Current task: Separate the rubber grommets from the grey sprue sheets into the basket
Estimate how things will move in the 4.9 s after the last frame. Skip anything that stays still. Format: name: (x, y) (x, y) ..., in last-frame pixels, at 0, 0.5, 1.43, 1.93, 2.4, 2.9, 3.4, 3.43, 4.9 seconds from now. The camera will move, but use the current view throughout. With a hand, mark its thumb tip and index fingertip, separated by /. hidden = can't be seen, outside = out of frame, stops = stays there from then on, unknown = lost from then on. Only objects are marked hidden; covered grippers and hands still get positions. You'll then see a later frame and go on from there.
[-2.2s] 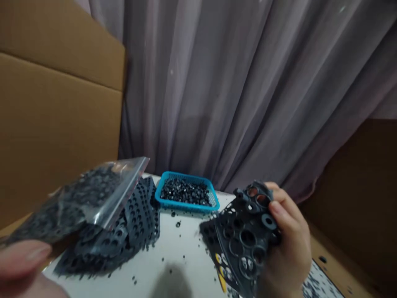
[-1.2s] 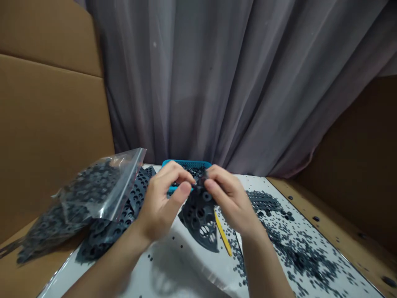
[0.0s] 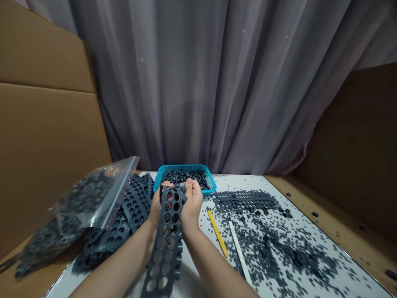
grey perforated rubber sprue sheet: (167, 236) (172, 221) (162, 216) (160, 217) (158, 219) (154, 222) (129, 244) (129, 248) (185, 257)
right hand: (190, 178)/(187, 192) (193, 172)/(190, 186) (177, 182)/(181, 192) (176, 181)/(176, 195) (167, 194)/(179, 206) (178, 183)/(183, 198) (186, 181)/(188, 182) (186, 183)/(187, 181) outside

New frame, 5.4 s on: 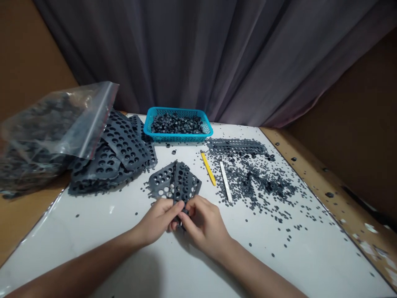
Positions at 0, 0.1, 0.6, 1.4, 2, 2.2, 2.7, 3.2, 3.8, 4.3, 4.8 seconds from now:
small black rubber grommets: hidden hidden hidden (193, 202) (191, 200) (203, 184) (200, 199) hidden hidden hidden hidden
left hand: (184, 202)/(176, 221) (184, 202)/(177, 223) (177, 197)/(178, 205) (176, 198)/(171, 209) (174, 193)/(170, 205) (172, 194)/(172, 201) (173, 194)/(172, 200) (179, 207)/(173, 225) (183, 197)/(183, 207) (179, 197)/(178, 201) (178, 199)/(179, 203)
right hand: (183, 213)/(190, 216) (181, 215)/(191, 221) (185, 202)/(193, 213) (195, 194)/(194, 212) (195, 190)/(194, 208) (207, 177)/(200, 192) (200, 196)/(195, 202) (179, 214)/(180, 226) (186, 202)/(190, 216) (187, 200)/(196, 209) (187, 202)/(197, 210)

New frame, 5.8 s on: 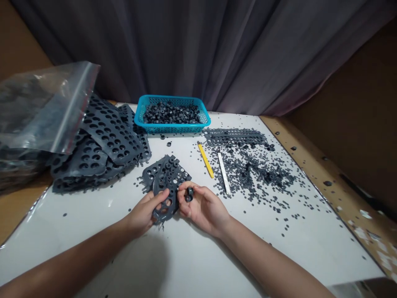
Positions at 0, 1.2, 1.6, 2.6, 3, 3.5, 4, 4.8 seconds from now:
grey perforated rubber sprue sheet: (166, 184) (170, 197) (166, 195) (167, 191) (172, 199) (173, 198) (167, 208) (171, 208)
left hand: (172, 190)/(157, 207) (185, 203)/(178, 220) (175, 192)/(173, 205) (177, 197)/(176, 208) (183, 209)/(175, 223) (182, 217)/(183, 227) (180, 194)/(173, 216) unknown
right hand: (194, 186)/(183, 188) (176, 217)/(171, 232) (179, 196)/(186, 205) (193, 184)/(195, 200) (196, 192)/(197, 201) (183, 208)/(191, 215) (177, 202)/(176, 217) (190, 186)/(196, 203)

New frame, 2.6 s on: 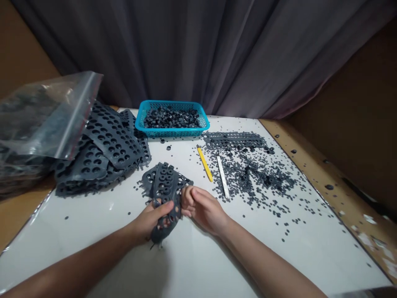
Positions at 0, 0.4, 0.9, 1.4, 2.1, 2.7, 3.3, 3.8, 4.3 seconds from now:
grey perforated rubber sprue sheet: (166, 195) (171, 203) (172, 201) (166, 211) (169, 211) (172, 211) (172, 217) (165, 210) (165, 207)
left hand: (175, 201)/(175, 212) (182, 213)/(173, 226) (181, 221)/(181, 231) (178, 198)/(172, 219) unknown
right hand: (191, 187)/(193, 204) (195, 196)/(195, 204) (181, 211)/(189, 219) (176, 205)/(174, 220) (188, 190)/(194, 206) (183, 208)/(186, 216) (175, 207)/(179, 220) (181, 194)/(185, 200) (183, 193)/(187, 197)

